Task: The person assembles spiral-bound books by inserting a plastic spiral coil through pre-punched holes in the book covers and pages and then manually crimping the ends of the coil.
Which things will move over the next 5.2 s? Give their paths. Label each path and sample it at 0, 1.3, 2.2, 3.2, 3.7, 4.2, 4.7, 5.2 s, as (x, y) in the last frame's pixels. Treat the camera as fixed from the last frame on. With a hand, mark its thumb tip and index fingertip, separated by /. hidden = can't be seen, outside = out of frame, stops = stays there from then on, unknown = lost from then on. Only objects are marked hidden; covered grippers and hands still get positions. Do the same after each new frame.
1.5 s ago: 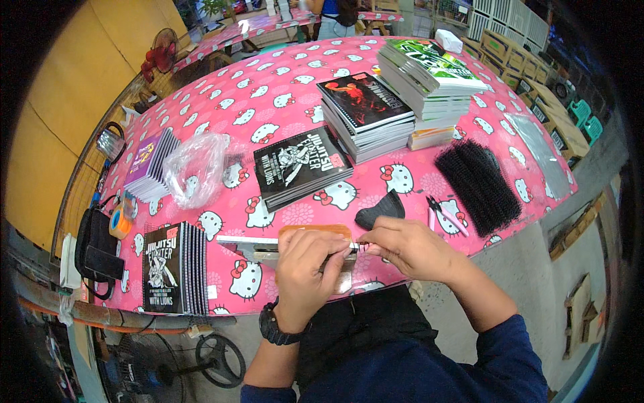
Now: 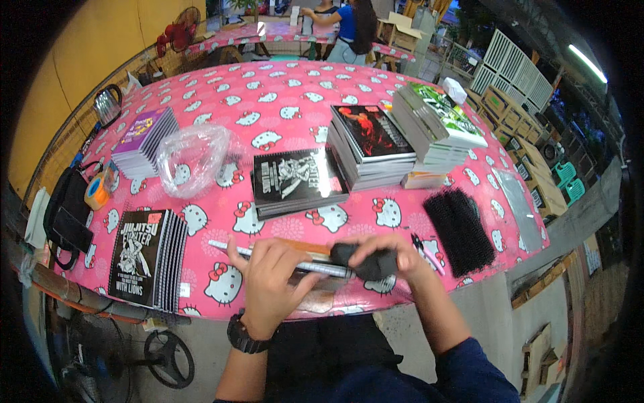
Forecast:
black Jiujitsu Fighter book: (297, 265) (288, 268) (277, 269) (275, 272) (328, 296) (336, 323) (170, 266) (136, 257)
black curved rubber pad: (364, 261) (353, 251) (324, 238) (280, 228) (367, 236) stops
black plastic spiral coil: (367, 277) (374, 279) (321, 273) (293, 269) (349, 288) (355, 299) (152, 268) (159, 266)
left hand: (321, 275)/(306, 261) (329, 274)/(295, 219) (267, 254)/(233, 223) (260, 249)/(246, 223) (293, 263)/(294, 244) (345, 283)/(339, 273) (71, 211)/(86, 191) (173, 213)/(166, 208)
right hand: (402, 264)/(351, 264) (381, 253)/(347, 249) (358, 241)/(321, 235) (288, 227)/(280, 222) (385, 251)/(388, 226) (348, 298)/(358, 280) (402, 278)/(446, 199) (347, 273)/(340, 258)

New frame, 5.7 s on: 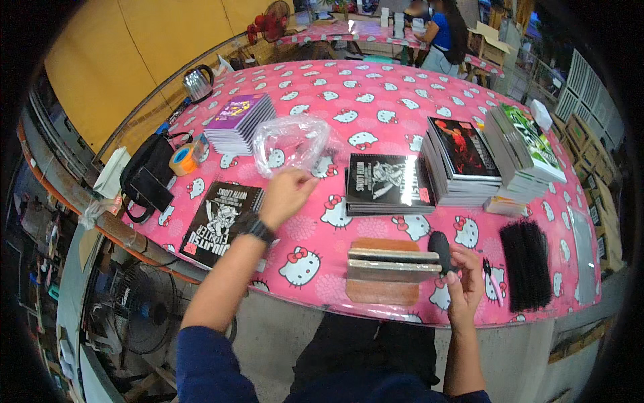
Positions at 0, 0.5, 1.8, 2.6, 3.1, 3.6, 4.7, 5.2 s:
black Jiujitsu Fighter book: (388, 180) (376, 163) (389, 253) (376, 246) (384, 245) (381, 248) (375, 244) (369, 235)
black curved rubber pad: (440, 249) (440, 249) (440, 249) (440, 249) (440, 249) (440, 249) (448, 265) (464, 263)
wooden slotted book stand: (387, 270) (361, 259) stops
black plastic spiral coil: hidden hidden hidden (461, 282) (465, 281) (459, 285) (465, 297) hidden
left hand: (318, 186)/(309, 177) (314, 173)/(311, 164) (326, 212)/(333, 212) (437, 288)/(433, 251) (431, 287)/(432, 261) (426, 281)/(431, 273) (444, 282)/(440, 268) (445, 277)/(442, 261)
right hand: (449, 274)/(454, 256) (464, 275)/(465, 264) (504, 245)/(508, 243) (463, 287)/(460, 269) (460, 286)/(461, 273) (456, 290)/(457, 280) (435, 279)/(440, 245) (480, 254)/(456, 245)

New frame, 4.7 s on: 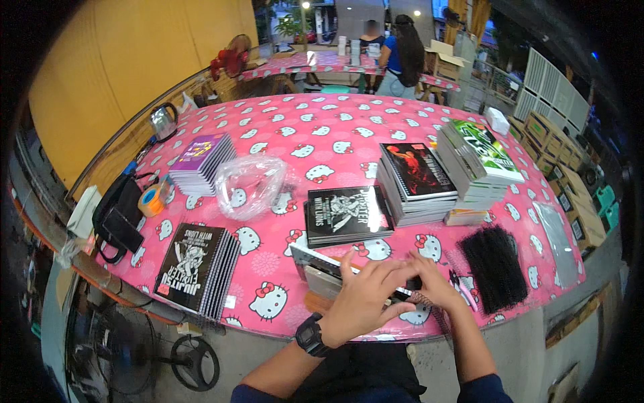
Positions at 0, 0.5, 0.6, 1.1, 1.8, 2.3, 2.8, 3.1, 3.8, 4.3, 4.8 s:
black Jiujitsu Fighter book: (337, 270) (324, 267) (337, 260) (329, 270) (334, 280) (339, 276) (341, 270) (344, 268) (347, 272) (362, 277) (369, 301)
black curved rubber pad: (414, 281) (429, 275) (430, 277) (411, 259) (375, 262) (384, 249) (372, 247) (359, 254) (329, 247) (402, 268) (400, 265)
black plastic spiral coil: (431, 307) hidden hidden hidden (414, 294) (408, 292) (385, 283) (374, 274) (362, 274) (375, 277) (389, 285)
left hand: (408, 296)/(402, 284) (408, 292)/(403, 278) (413, 287)/(408, 280) (391, 286)/(385, 251) (351, 281)/(340, 244) (343, 277)/(327, 233) (313, 258)/(298, 232) (316, 257)/(303, 232) (310, 257)/(304, 235) (318, 254)/(322, 236) (383, 285)/(380, 275)
right hand: (404, 296)/(404, 264) (443, 265)/(419, 261) (439, 266)/(419, 252) (411, 261)/(403, 243) (388, 265)/(381, 261) (385, 261)/(376, 247) (367, 256)/(359, 252) (359, 250)/(351, 250) (341, 240)/(333, 241) (407, 278)/(416, 256) (386, 293)/(398, 277)

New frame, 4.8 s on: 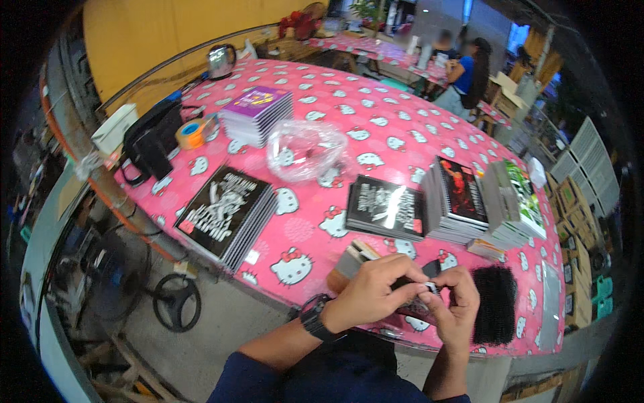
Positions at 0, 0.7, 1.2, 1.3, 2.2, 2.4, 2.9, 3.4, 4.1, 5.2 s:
black Jiujitsu Fighter book: (415, 297) (318, 213) (218, 210) (217, 212) (218, 205) stops
black Jiujitsu Fighter book: (385, 207) (385, 207) (385, 207) (385, 207) (379, 202) (418, 199) (408, 258) (375, 260) (364, 256) (359, 251)
black curved rubber pad: (432, 269) (432, 269) (432, 269) (432, 269) (432, 269) (432, 269) (432, 269) (432, 269) (432, 269) (419, 276)
black plastic spiral coil: (429, 288) (326, 171) (241, 223) (241, 224) (244, 217) stops
left hand: (421, 286)/(421, 276) (235, 189)/(239, 184) (173, 220)/(167, 214) (172, 222)/(169, 215) (341, 200)/(337, 188) (345, 194)/(338, 173) (347, 238)/(343, 215) (314, 219)/(319, 203) (411, 301)/(407, 285) (412, 303)/(413, 290)
right hand: (419, 294)/(433, 283) (488, 272)/(509, 239) (434, 280)/(436, 269) (433, 282)/(436, 271) (434, 303)/(439, 294) (422, 286)/(427, 277) (408, 306)/(411, 299) (443, 291)/(447, 279) (425, 311)/(426, 296) (406, 289)/(424, 266)

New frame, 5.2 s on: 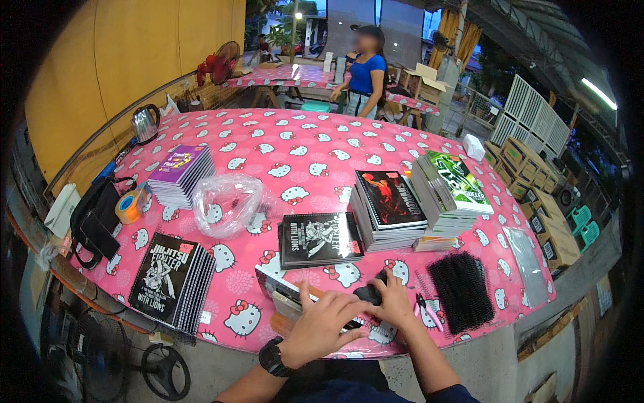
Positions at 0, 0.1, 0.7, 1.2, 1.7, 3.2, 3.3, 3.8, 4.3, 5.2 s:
black Jiujitsu Fighter book: (292, 292) (289, 292) (296, 298) (313, 306) (297, 304) (315, 300) (318, 309) (353, 338) (333, 342) (166, 280)
black curved rubber pad: (370, 292) (367, 294) (384, 319) (358, 308) (342, 289) (313, 268) (347, 279) (366, 290) stops
black plastic spiral coil: (380, 330) (379, 330) (386, 339) (367, 332) (351, 321) (333, 300) (331, 310) (366, 321) (339, 315) (186, 290)
left hand: (361, 326)/(359, 312) (359, 326)/(357, 313) (341, 327)/(339, 291) (328, 319)/(326, 276) (320, 310)/(293, 260) (282, 280)/(280, 258) (285, 281)/(287, 262) (359, 318)/(358, 308) (334, 308)/(329, 298) (203, 255)/(194, 243)
right hand: (363, 308)/(374, 281) (363, 310)/(372, 283) (389, 330)/(369, 314) (365, 314)/(352, 301) (350, 298)/(340, 285) (321, 282)/(321, 265) (341, 295)/(349, 270) (366, 321)/(374, 311) (354, 323)/(366, 290) (375, 311)/(375, 302)

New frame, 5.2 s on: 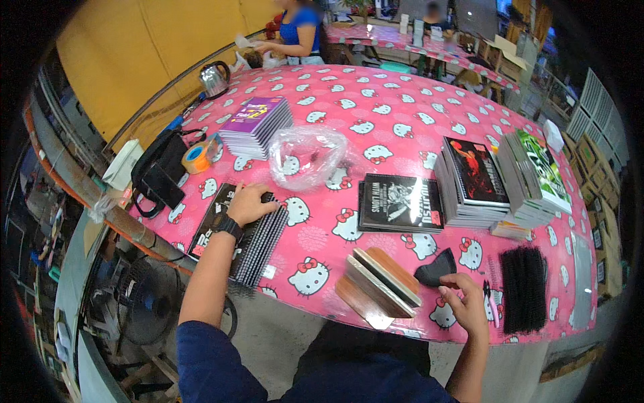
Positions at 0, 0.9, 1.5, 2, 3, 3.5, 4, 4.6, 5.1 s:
black Jiujitsu Fighter book: (401, 201) (416, 197) (411, 271) (363, 255) (373, 251) (372, 248) (373, 250) (358, 249) (359, 242)
black plastic spiral coil: hidden hidden hidden hidden (435, 295) (431, 296) (427, 299) (426, 311) (434, 305)
left hand: (276, 207)/(268, 194) (350, 188)/(346, 170) (354, 246)/(353, 223) (304, 225)/(312, 210) (395, 287)/(404, 278) (398, 285)/(405, 278) (398, 287)/(405, 280) (400, 297)/(405, 286) (410, 295)/(415, 274)
right hand: (444, 291)/(446, 281) (435, 283)/(451, 263) (417, 325)/(421, 315) (448, 284)/(452, 267) (436, 302)/(435, 288) (430, 305)/(430, 291) (432, 303)/(427, 291) (430, 302)/(426, 283) (420, 288)/(434, 261)

